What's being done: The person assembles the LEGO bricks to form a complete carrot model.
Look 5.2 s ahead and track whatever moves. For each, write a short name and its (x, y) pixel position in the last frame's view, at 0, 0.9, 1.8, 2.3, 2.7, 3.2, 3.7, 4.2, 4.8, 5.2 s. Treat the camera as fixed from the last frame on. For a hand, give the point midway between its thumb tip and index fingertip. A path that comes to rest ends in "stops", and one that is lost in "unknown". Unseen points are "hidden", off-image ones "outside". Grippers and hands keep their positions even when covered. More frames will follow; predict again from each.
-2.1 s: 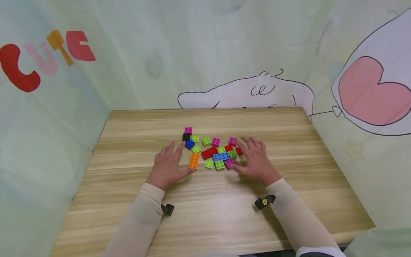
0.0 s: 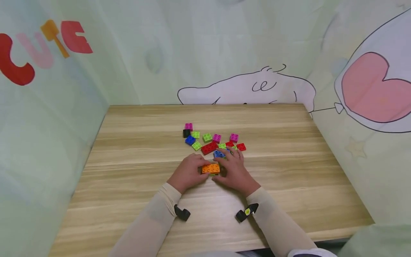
long light blue brick: (220, 153) (220, 153) (224, 156) (223, 157) (221, 166) (220, 167) stops
long red brick: (209, 148) (209, 148) (209, 148) (209, 148) (209, 148) (209, 148) (209, 148) (209, 148) (209, 148) (200, 162)
left hand: (203, 168) (203, 170) (204, 169) (204, 169) (204, 169) (203, 168) (203, 169) (201, 155) (202, 147) (194, 160)
right hand: (205, 168) (200, 167) (215, 156) (213, 157) (209, 166) (207, 167) stops

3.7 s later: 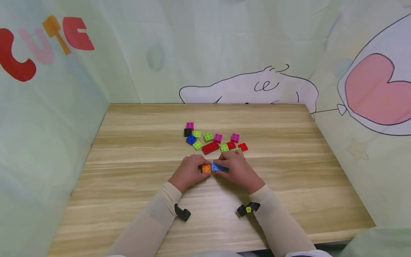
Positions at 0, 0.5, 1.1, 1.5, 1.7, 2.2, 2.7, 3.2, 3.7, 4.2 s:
long orange brick: (208, 168) (207, 170) (207, 169) (206, 171) (207, 171) (207, 173) (208, 173) (215, 172) stops
long red brick: (211, 147) (211, 147) (210, 148) (201, 161) (202, 168) stops
lime green square brick: (237, 151) (237, 151) (237, 151) (237, 151) (237, 151) (237, 151) (237, 151) (237, 151) (237, 152) (227, 162)
left hand: (204, 168) (202, 155) (203, 147) (194, 160) (194, 169) (195, 168) (196, 168) (201, 167) stops
right hand: (206, 168) (206, 168) (206, 168) (206, 168) (205, 167) (206, 167) (206, 167) (223, 152) (226, 153) (217, 162)

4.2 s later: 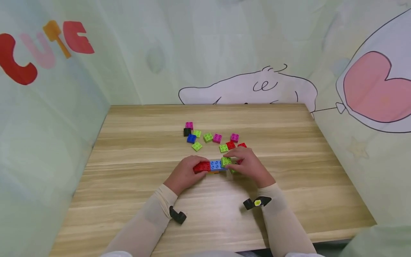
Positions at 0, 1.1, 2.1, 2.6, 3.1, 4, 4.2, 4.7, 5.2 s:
dark blue square brick: (191, 138) (191, 138) (191, 138) (191, 141) (192, 162) (196, 165) stops
left hand: (201, 167) (201, 167) (184, 141) (187, 139) (188, 159) (193, 165) (193, 163) (191, 161) (190, 161)
right hand: (217, 162) (214, 161) (208, 164) (208, 164) (208, 163) (208, 163) (208, 163) (207, 164) (213, 152)

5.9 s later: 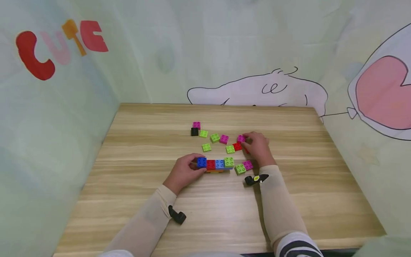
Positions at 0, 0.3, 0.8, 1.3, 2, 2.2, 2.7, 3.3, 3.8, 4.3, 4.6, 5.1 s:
magenta square brick: (241, 138) (237, 137) (212, 163) stops
magenta square brick: (224, 139) (224, 139) (224, 139) (224, 139) (224, 139) (224, 139) (224, 140) (224, 157) (222, 163) stops
left hand: (198, 162) (199, 162) (199, 163) (199, 163) (199, 163) (199, 164) (200, 164) (200, 164) (200, 164) (200, 164) (196, 155) (208, 139)
right hand: (234, 138) (228, 139) (204, 163) (204, 163) (216, 145) (219, 140) (215, 140) (215, 157) (214, 164) stops

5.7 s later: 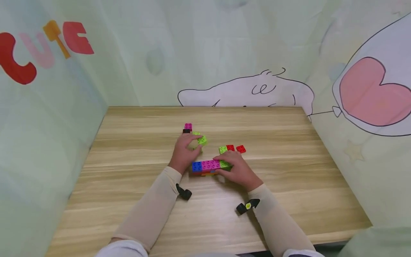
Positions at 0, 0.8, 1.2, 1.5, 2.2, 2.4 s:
lime green square brick: (202, 140) (203, 163) (202, 162) (203, 162) (198, 163) (198, 164)
left hand: (196, 141) (195, 166) stops
right hand: (207, 166) (206, 166) (206, 165) (206, 165) (209, 150) (205, 141)

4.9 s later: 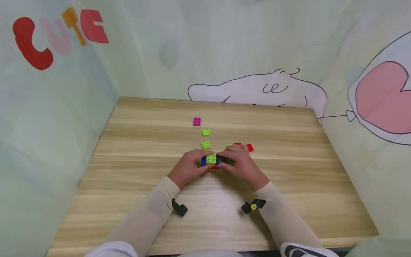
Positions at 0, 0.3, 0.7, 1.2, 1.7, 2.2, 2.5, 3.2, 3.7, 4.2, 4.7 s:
long orange brick: hidden (215, 170) (218, 170) (218, 170) (218, 170) (219, 169) (218, 169) (216, 175) (220, 185) (221, 185) (220, 174)
dark blue square brick: hidden (204, 161) (203, 159) (203, 159) (204, 160) (204, 160) (204, 160) (205, 167) (206, 181) (207, 182) (208, 164)
black square brick: hidden (220, 159) (220, 158) (219, 157) (220, 158) (220, 158) (220, 158) (222, 164) (223, 175) (224, 175) (225, 163)
magenta square brick: hidden hidden (247, 163) (246, 163) (242, 153) (229, 157) (229, 158) (231, 163) (232, 173) (233, 172) (234, 163)
lime green square brick: hidden hidden (233, 160) (233, 160) (233, 160) (235, 162) (236, 163) (238, 165) (239, 172) (240, 172) (241, 166)
lime green square brick: hidden (211, 159) (210, 157) (210, 157) (211, 158) (211, 158) (211, 158) (212, 164) (213, 177) (214, 177) (216, 163)
lime green square brick: hidden hidden (241, 165) (241, 165) (241, 165) (241, 165) (241, 165) hidden hidden hidden (210, 143)

